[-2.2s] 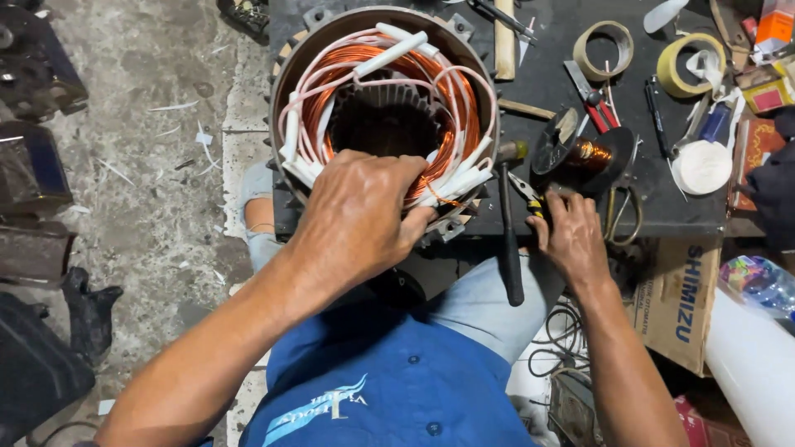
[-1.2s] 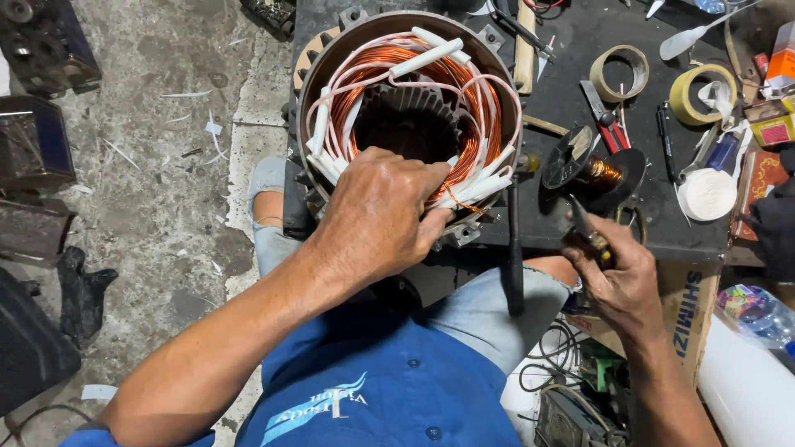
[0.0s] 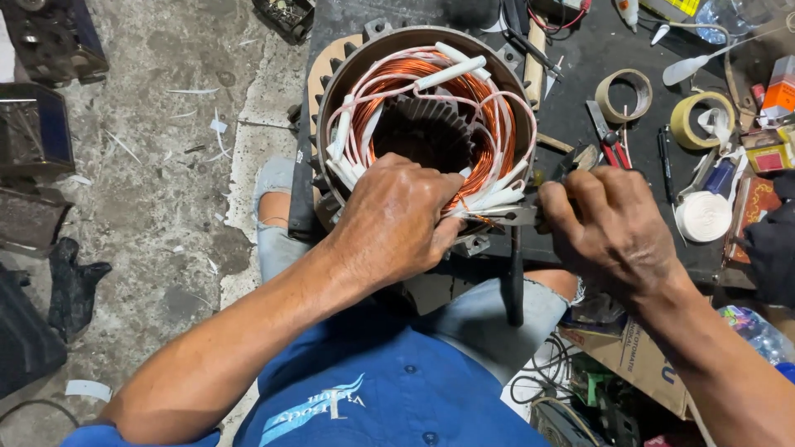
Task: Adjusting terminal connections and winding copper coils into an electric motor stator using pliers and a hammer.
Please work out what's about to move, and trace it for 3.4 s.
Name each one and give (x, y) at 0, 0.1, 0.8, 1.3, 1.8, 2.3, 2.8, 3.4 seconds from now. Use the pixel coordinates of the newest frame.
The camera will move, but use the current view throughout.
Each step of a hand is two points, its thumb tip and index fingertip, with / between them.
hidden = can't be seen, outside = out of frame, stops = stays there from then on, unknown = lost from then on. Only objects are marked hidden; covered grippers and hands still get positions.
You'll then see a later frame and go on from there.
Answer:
yellow and black pliers: (534, 216) (533, 229) (541, 268) (536, 226) (545, 240) (530, 273) (565, 274) (542, 234)
left hand: (455, 221)/(441, 210) (455, 222)/(439, 212) (458, 221)/(452, 187) (459, 225)/(457, 181) (460, 226)/(456, 181) (455, 221)/(455, 175) (462, 230)/(454, 186) (466, 220)/(459, 188)
right hand: (560, 195)/(553, 188) (570, 222)/(558, 211) (570, 313)/(560, 258) (595, 220)/(572, 184) (592, 240)/(565, 171) (517, 305)/(513, 287) (552, 297)/(528, 294) (528, 237)/(578, 207)

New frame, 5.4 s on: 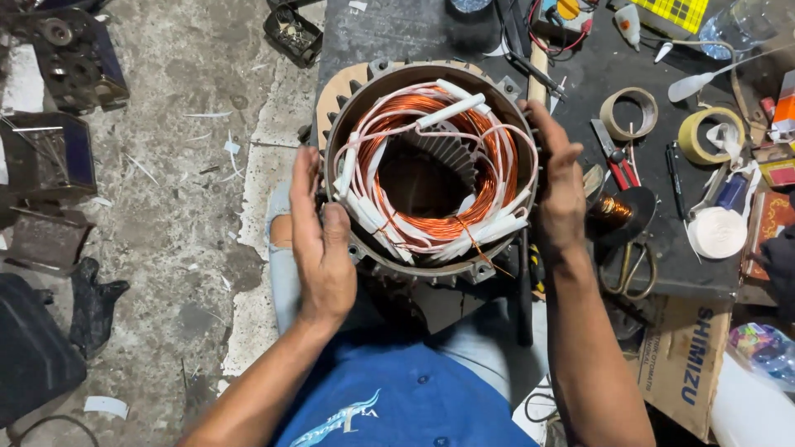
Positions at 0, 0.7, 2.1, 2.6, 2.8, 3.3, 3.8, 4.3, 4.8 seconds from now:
motor stator with copper coils: (430, 171) (435, 161) (443, 183) (447, 182) (444, 182) (445, 174) (442, 177) (440, 173) (436, 171)
left hand: (329, 211)/(296, 155) (317, 192)/(317, 144) (425, 281)/(431, 257) (453, 275)/(443, 260) (451, 275)/(446, 256) (449, 257)/(453, 251) (444, 251)/(455, 244) (450, 258)/(438, 233) (450, 261)/(444, 243)
right hand: (582, 154)/(536, 102) (554, 113)/(520, 89) (468, 278)/(464, 281) (466, 265)/(479, 279) (474, 262)/(474, 273) (475, 261)/(476, 262) (489, 254)/(472, 232) (491, 250)/(480, 237) (484, 237)/(476, 229)

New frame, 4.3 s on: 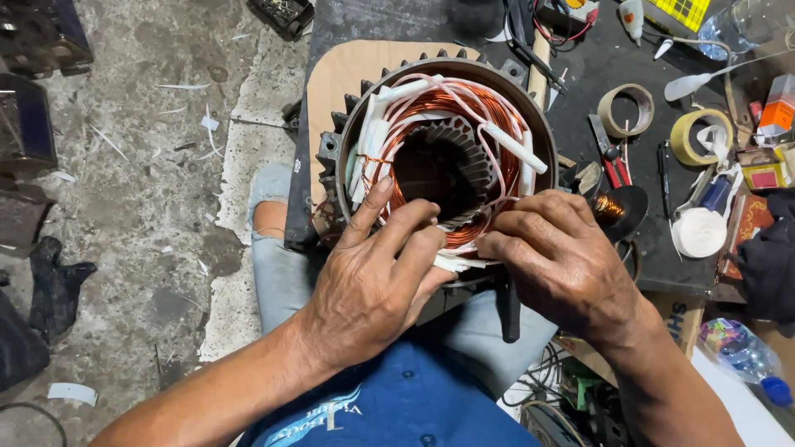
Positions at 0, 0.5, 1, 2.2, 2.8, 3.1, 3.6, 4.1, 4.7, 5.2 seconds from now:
left hand: (451, 259)/(442, 234) (452, 263)/(447, 244) (438, 259)/(440, 258) (456, 267)/(444, 247) (451, 265)/(443, 249) (451, 254)/(446, 249) (454, 262)/(437, 262) (452, 267)/(437, 265) (451, 265)/(450, 257) (456, 265)/(446, 249)
right hand: (496, 253)/(483, 238) (491, 240)/(480, 231) (490, 246)/(473, 227) (467, 244)/(468, 233) (460, 243)/(477, 238) (458, 244)/(493, 241) (457, 240)/(479, 241) (456, 242)/(471, 241) (494, 245)/(459, 244) (476, 250)/(460, 245)

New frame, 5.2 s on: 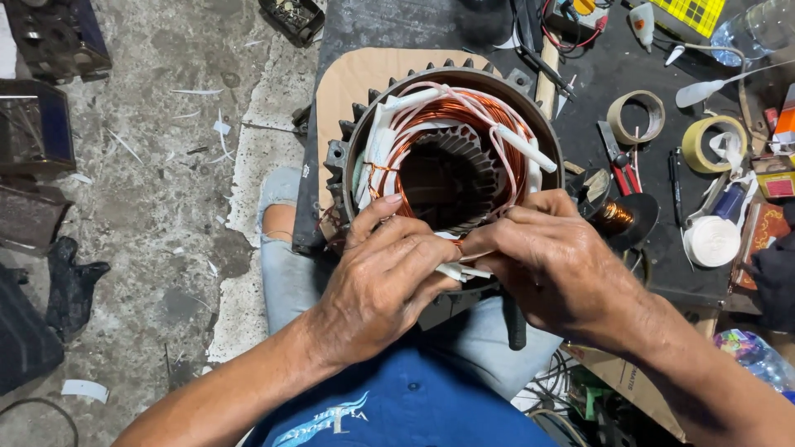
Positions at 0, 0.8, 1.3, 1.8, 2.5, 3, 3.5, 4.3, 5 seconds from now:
left hand: (459, 272)/(450, 256) (460, 274)/(441, 254) (443, 262)/(436, 255) (442, 267)/(433, 257) (427, 267)/(429, 257) (450, 274)/(431, 259) (454, 275)/(436, 260) (448, 273)/(435, 258) (453, 279)/(437, 259)
right hand: (480, 258)/(464, 252) (482, 250)/(468, 251) (475, 244)/(495, 264) (469, 249)/(494, 260) (466, 244)/(489, 259) (465, 262)/(463, 257) (490, 262)/(470, 260) (494, 276)/(513, 271) (478, 249)/(500, 265)

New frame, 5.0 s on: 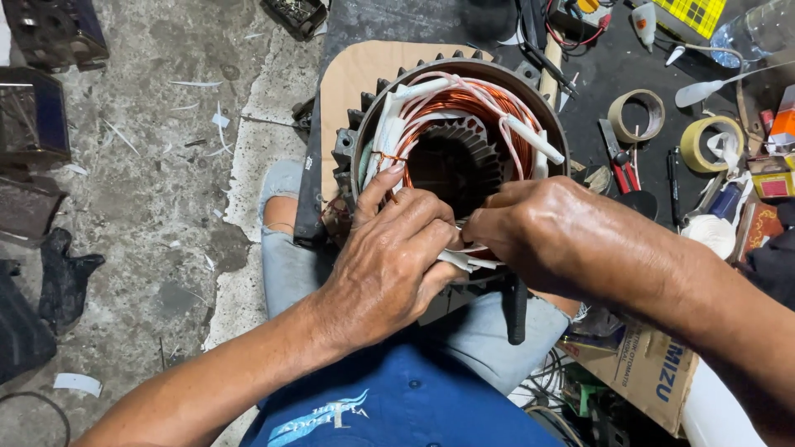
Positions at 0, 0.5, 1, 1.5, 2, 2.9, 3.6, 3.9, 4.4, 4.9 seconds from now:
left hand: (463, 265)/(448, 244) (467, 262)/(449, 255) (469, 261)/(452, 242) (471, 263)/(452, 245) (471, 262)/(462, 250) (457, 251)/(466, 246) (458, 243)/(468, 241) (461, 247)/(466, 247) (466, 247)/(466, 245) (468, 247)/(460, 247)
right hand: (488, 236)/(511, 252) (479, 232)/(486, 256) (470, 236)/(492, 250) (465, 242)/(463, 242) (480, 229)/(476, 245) (514, 244)/(488, 251) (498, 248)/(478, 250) (483, 251)/(492, 254) (498, 245)/(498, 253) (512, 253)/(484, 248)

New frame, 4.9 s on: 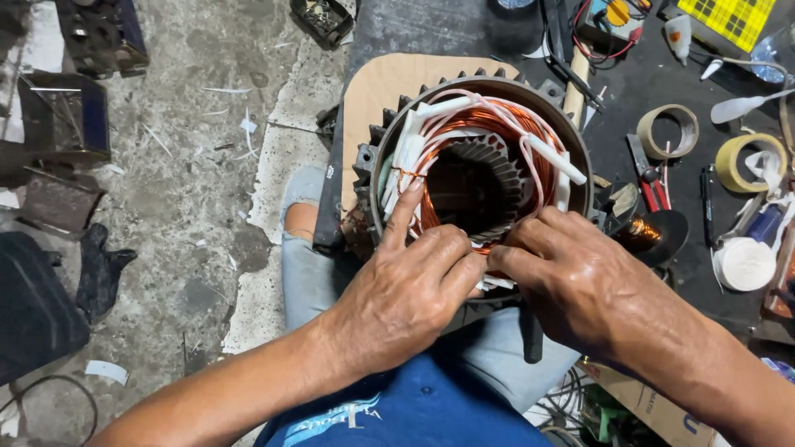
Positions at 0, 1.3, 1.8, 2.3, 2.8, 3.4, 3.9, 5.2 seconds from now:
left hand: (478, 266)/(470, 266) (486, 277)/(470, 264) (497, 277)/(486, 256) (500, 281)/(494, 261) (523, 293)/(488, 261) (527, 274)/(513, 213) (526, 272)/(520, 232) (539, 270)/(517, 245)
right hand: (524, 272)/(495, 266) (491, 309)/(496, 260) (489, 302)/(503, 263) (545, 307)/(561, 266) (541, 274)/(554, 255) (551, 269)/(569, 241) (546, 209)/(542, 192) (568, 216)/(547, 200)

